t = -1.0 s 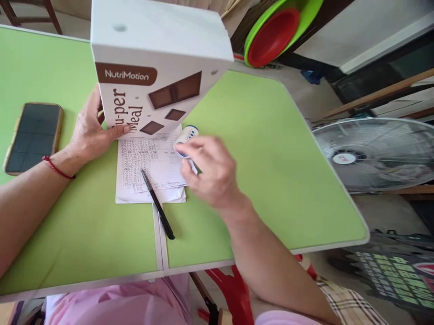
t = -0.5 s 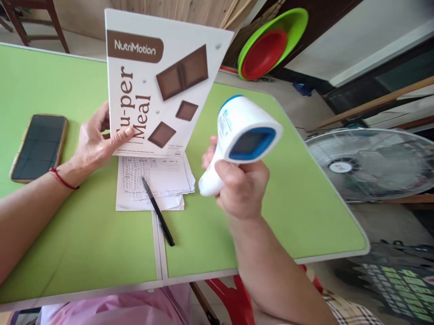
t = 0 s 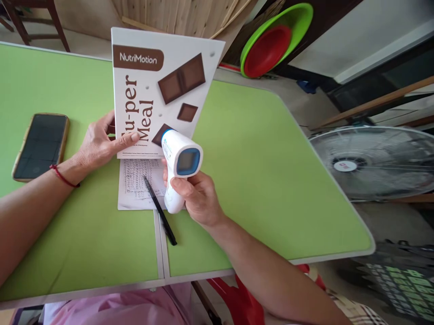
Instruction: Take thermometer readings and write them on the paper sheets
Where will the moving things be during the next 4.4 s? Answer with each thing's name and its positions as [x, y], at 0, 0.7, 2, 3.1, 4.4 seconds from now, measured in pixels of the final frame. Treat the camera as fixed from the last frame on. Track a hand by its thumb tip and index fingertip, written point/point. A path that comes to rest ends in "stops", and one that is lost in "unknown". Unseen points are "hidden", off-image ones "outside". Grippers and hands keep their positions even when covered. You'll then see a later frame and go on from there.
white NutriMotion Su-per Meal box: [161, 94] [163, 93] [162, 86] [160, 82] [160, 82]
white and blue infrared thermometer: [178, 165] [177, 166] [190, 151] [195, 154] [195, 154]
black pen: [160, 210] [160, 210] [160, 210] [190, 185] [206, 173]
left hand: [146, 137]/[136, 124] [144, 143]/[130, 125] [137, 135]/[121, 105] [144, 167]/[118, 110] [143, 167]/[119, 110]
right hand: [168, 178]/[170, 185] [167, 178]/[167, 184] [182, 164]/[190, 151] [189, 172]/[188, 153] [170, 169]/[169, 168]

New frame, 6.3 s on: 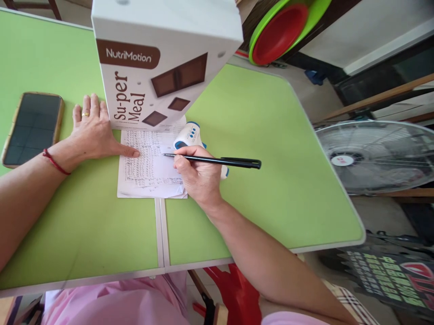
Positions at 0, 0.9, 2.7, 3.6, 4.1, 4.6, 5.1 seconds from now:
white NutriMotion Su-per Meal box: [161, 61] [161, 61] [161, 61] [162, 69] [137, 54] [161, 75] [165, 73]
white and blue infrared thermometer: [195, 144] [195, 144] [195, 144] [195, 144] [221, 123] [178, 159] [173, 157]
black pen: [214, 161] [210, 161] [212, 175] [153, 199] stops
right hand: [175, 157]/[173, 156] [173, 158]/[171, 158] [176, 159]/[174, 157] [173, 161]/[167, 149] [204, 141]/[211, 139] [166, 177]/[162, 176] [160, 172]/[165, 182]

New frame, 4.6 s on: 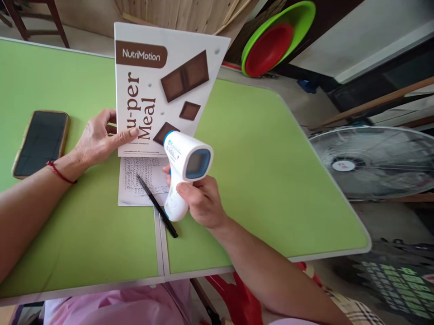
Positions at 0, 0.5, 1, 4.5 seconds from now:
white NutriMotion Su-per Meal box: [165, 90] [169, 89] [168, 88] [165, 80]
white and blue infrared thermometer: [183, 168] [178, 166] [179, 168] [196, 150]
black pen: [157, 206] [157, 206] [157, 206] [206, 173]
left hand: [142, 132]/[131, 121] [145, 147]/[137, 129] [145, 147]/[137, 129] [145, 166]/[121, 109]
right hand: [172, 185]/[167, 184] [165, 180]/[170, 190] [165, 180]/[170, 187] [173, 166]/[174, 168]

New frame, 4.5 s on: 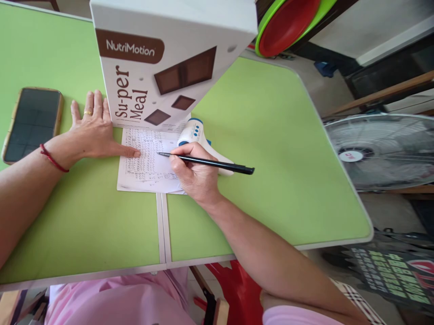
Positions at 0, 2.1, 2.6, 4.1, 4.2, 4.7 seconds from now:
white and blue infrared thermometer: [198, 140] [198, 140] [198, 140] [198, 140] [198, 140] [205, 132]
black pen: [207, 162] [217, 159] [217, 160] [160, 192] [163, 194] [151, 183]
left hand: [143, 156]/[117, 94] [145, 157]/[118, 93] [136, 155]/[120, 98] [146, 132]/[127, 91] [146, 124]/[131, 89] [140, 116]/[130, 92]
right hand: [172, 156]/[173, 158] [179, 154]/[180, 157] [180, 154]/[181, 158] [156, 181]/[139, 181] [165, 173]/[148, 171] [195, 153]/[200, 143]

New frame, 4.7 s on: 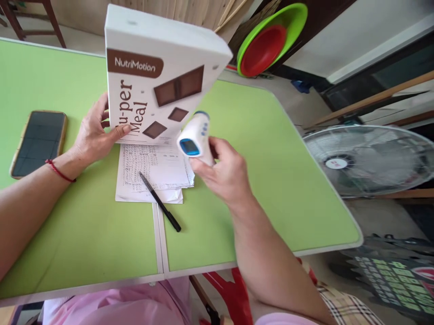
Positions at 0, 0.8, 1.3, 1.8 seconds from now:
white NutriMotion Su-per Meal box: [163, 79] [159, 96] stops
white and blue infrared thermometer: [196, 142] [165, 161] [166, 164] [169, 166]
left hand: [138, 128]/[128, 107] [134, 143]/[126, 120] [133, 144]/[128, 126] [136, 148]/[124, 128]
right hand: [189, 161]/[193, 153] [153, 181]/[160, 185] [153, 182]/[160, 187] [157, 182]/[164, 186]

